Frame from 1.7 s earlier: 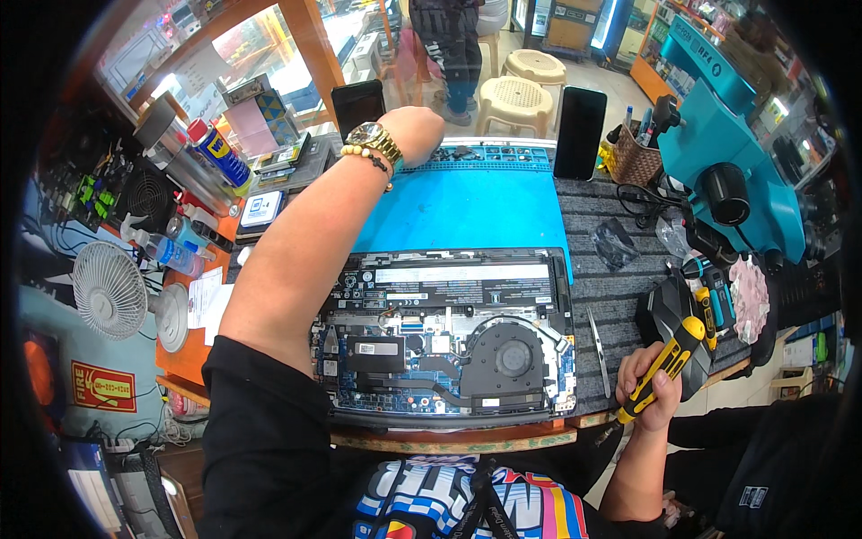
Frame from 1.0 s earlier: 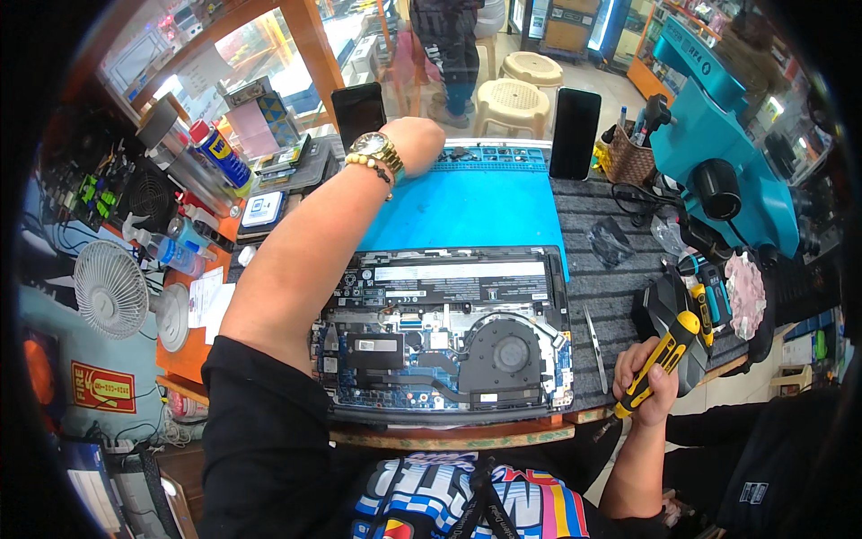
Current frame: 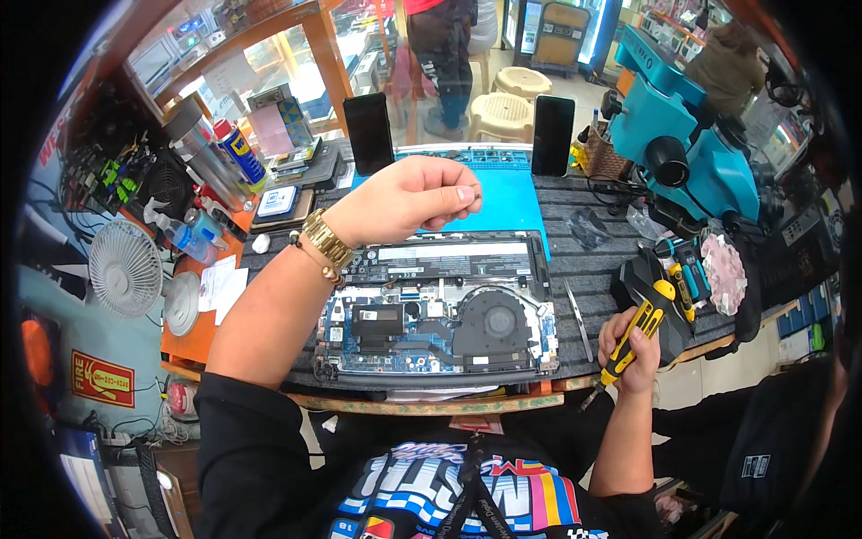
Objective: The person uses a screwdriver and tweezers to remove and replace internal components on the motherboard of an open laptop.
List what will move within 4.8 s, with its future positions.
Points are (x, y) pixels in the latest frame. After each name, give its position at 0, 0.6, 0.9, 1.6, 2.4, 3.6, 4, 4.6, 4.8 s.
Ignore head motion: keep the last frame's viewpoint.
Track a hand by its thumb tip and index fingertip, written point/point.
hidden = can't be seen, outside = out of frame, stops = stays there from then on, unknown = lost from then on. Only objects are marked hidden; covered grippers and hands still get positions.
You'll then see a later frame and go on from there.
yellow and black electric screwdriver: (637, 331) (619, 322) (597, 313) (603, 290) stops
left hand: (473, 189)/(474, 210) (430, 146)/(426, 148) (427, 153)/(423, 153) (308, 383)/(314, 379) (258, 424)/(262, 421) unknown
right hand: (637, 328)/(621, 330) (635, 309)/(608, 300) (593, 303)/(586, 295) (607, 327)/(628, 296) (709, 429)/(739, 391) unknown

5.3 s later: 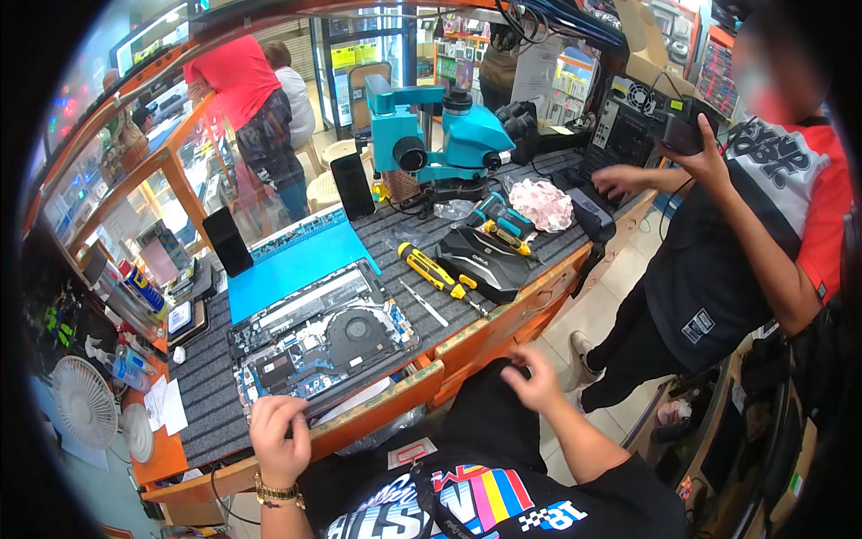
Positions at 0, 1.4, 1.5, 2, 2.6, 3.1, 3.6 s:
dark smartphone: (601, 189) (577, 191) (573, 190) (576, 190) stops
right hand: (503, 372)/(511, 353) (571, 214)/(573, 193) (567, 216)/(567, 194) (573, 215)/(573, 191) (565, 217)/(567, 195) (569, 217)/(571, 194) (595, 208)/(601, 190)

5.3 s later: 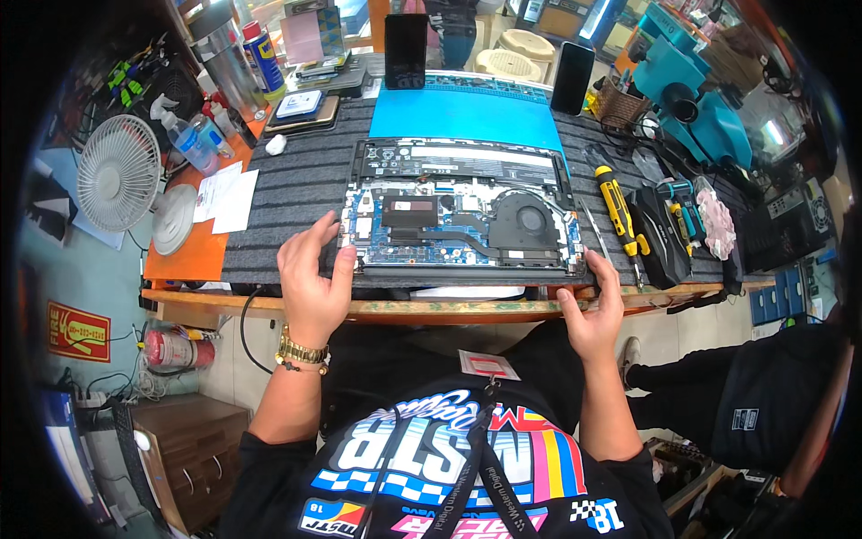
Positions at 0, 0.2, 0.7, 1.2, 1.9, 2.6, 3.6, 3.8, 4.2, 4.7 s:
left hand: (351, 248)/(331, 215) (348, 247)/(329, 216) (321, 235)/(318, 213) (358, 241)/(355, 216) (537, 319)/(553, 289) (543, 319)/(562, 284) (429, 133)/(425, 120) (414, 105)/(409, 95) (418, 85)/(422, 71) (419, 84)/(422, 76)
right hand: (562, 292)/(590, 255) (559, 295)/(587, 257) (600, 258)/(614, 235) (598, 242)/(604, 221) (604, 249)/(602, 229) (607, 250)/(603, 234) (599, 248)/(601, 233) (598, 248)/(601, 233) (600, 254)/(601, 238) (601, 255)/(602, 242)

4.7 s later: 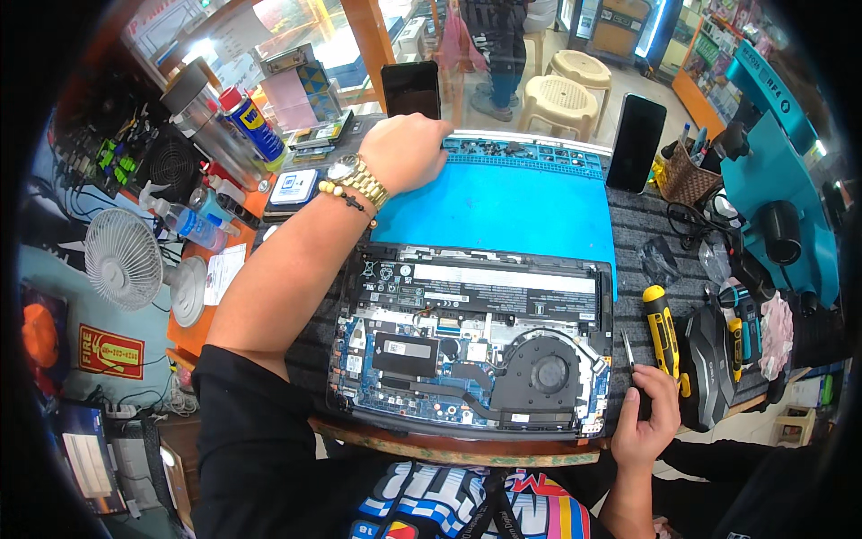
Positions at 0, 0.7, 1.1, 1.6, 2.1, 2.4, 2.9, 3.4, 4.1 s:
left hand: (439, 152)/(444, 138) (474, 155)/(481, 146) (477, 154)/(486, 145) (475, 150)/(479, 144) (482, 144)/(482, 143) (486, 137)/(482, 140) (482, 140)/(485, 142) (486, 143)/(486, 142) (522, 168)/(514, 197)

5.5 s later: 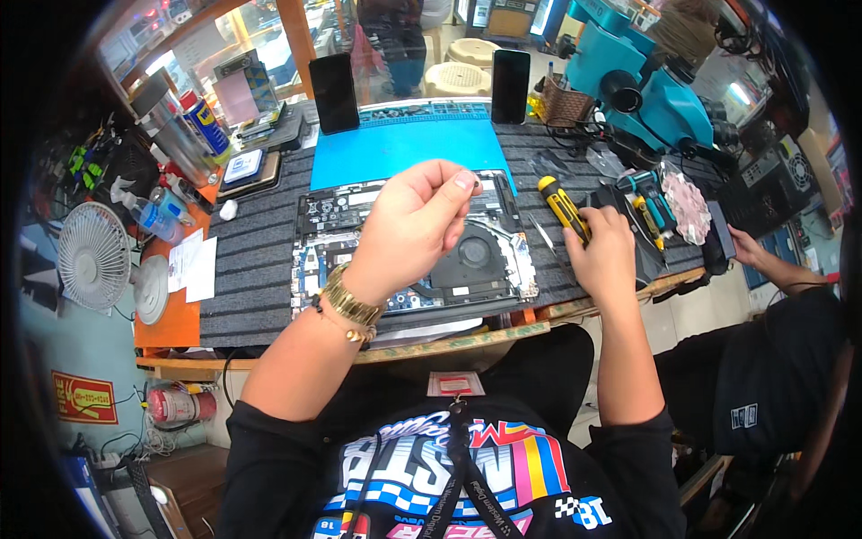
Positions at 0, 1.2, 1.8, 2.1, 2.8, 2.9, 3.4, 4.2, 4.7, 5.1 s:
yellow and black electric screwdriver: (564, 210) (665, 253) (660, 258) (660, 261) (628, 250) (625, 249) (609, 250) (617, 245) stops
tiny dark screw: (478, 185) (534, 266) (533, 262) (535, 267) hidden hidden hidden hidden hidden hidden
left hand: (471, 174)/(478, 194) (527, 266)/(532, 268) (524, 259)/(530, 266) (526, 260)/(531, 274) (510, 306)/(520, 292) stops
right hand: (573, 231)/(585, 214) (676, 232)/(663, 225) (705, 263)/(658, 232) (705, 269)/(660, 230) (603, 249)/(613, 225) (598, 248)/(609, 225) (560, 265)/(582, 228) (573, 248)/(589, 219) stops

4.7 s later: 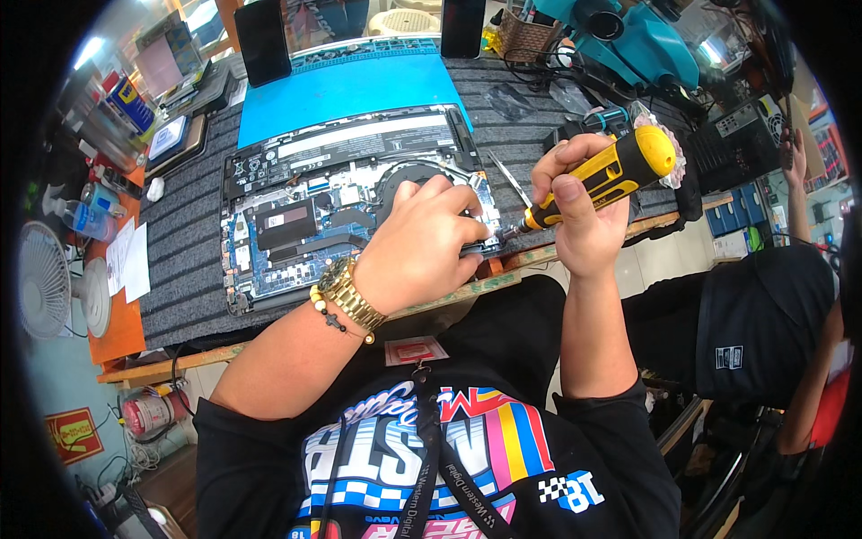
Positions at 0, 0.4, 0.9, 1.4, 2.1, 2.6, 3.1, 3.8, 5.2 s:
right hand: (550, 183)/(564, 150) (549, 184)/(563, 150) (547, 186)/(561, 153) (538, 195)/(561, 161) (540, 195)/(566, 163) (546, 195)/(569, 166) (547, 198)/(564, 172) (545, 208)/(556, 199) (585, 184)/(570, 183)

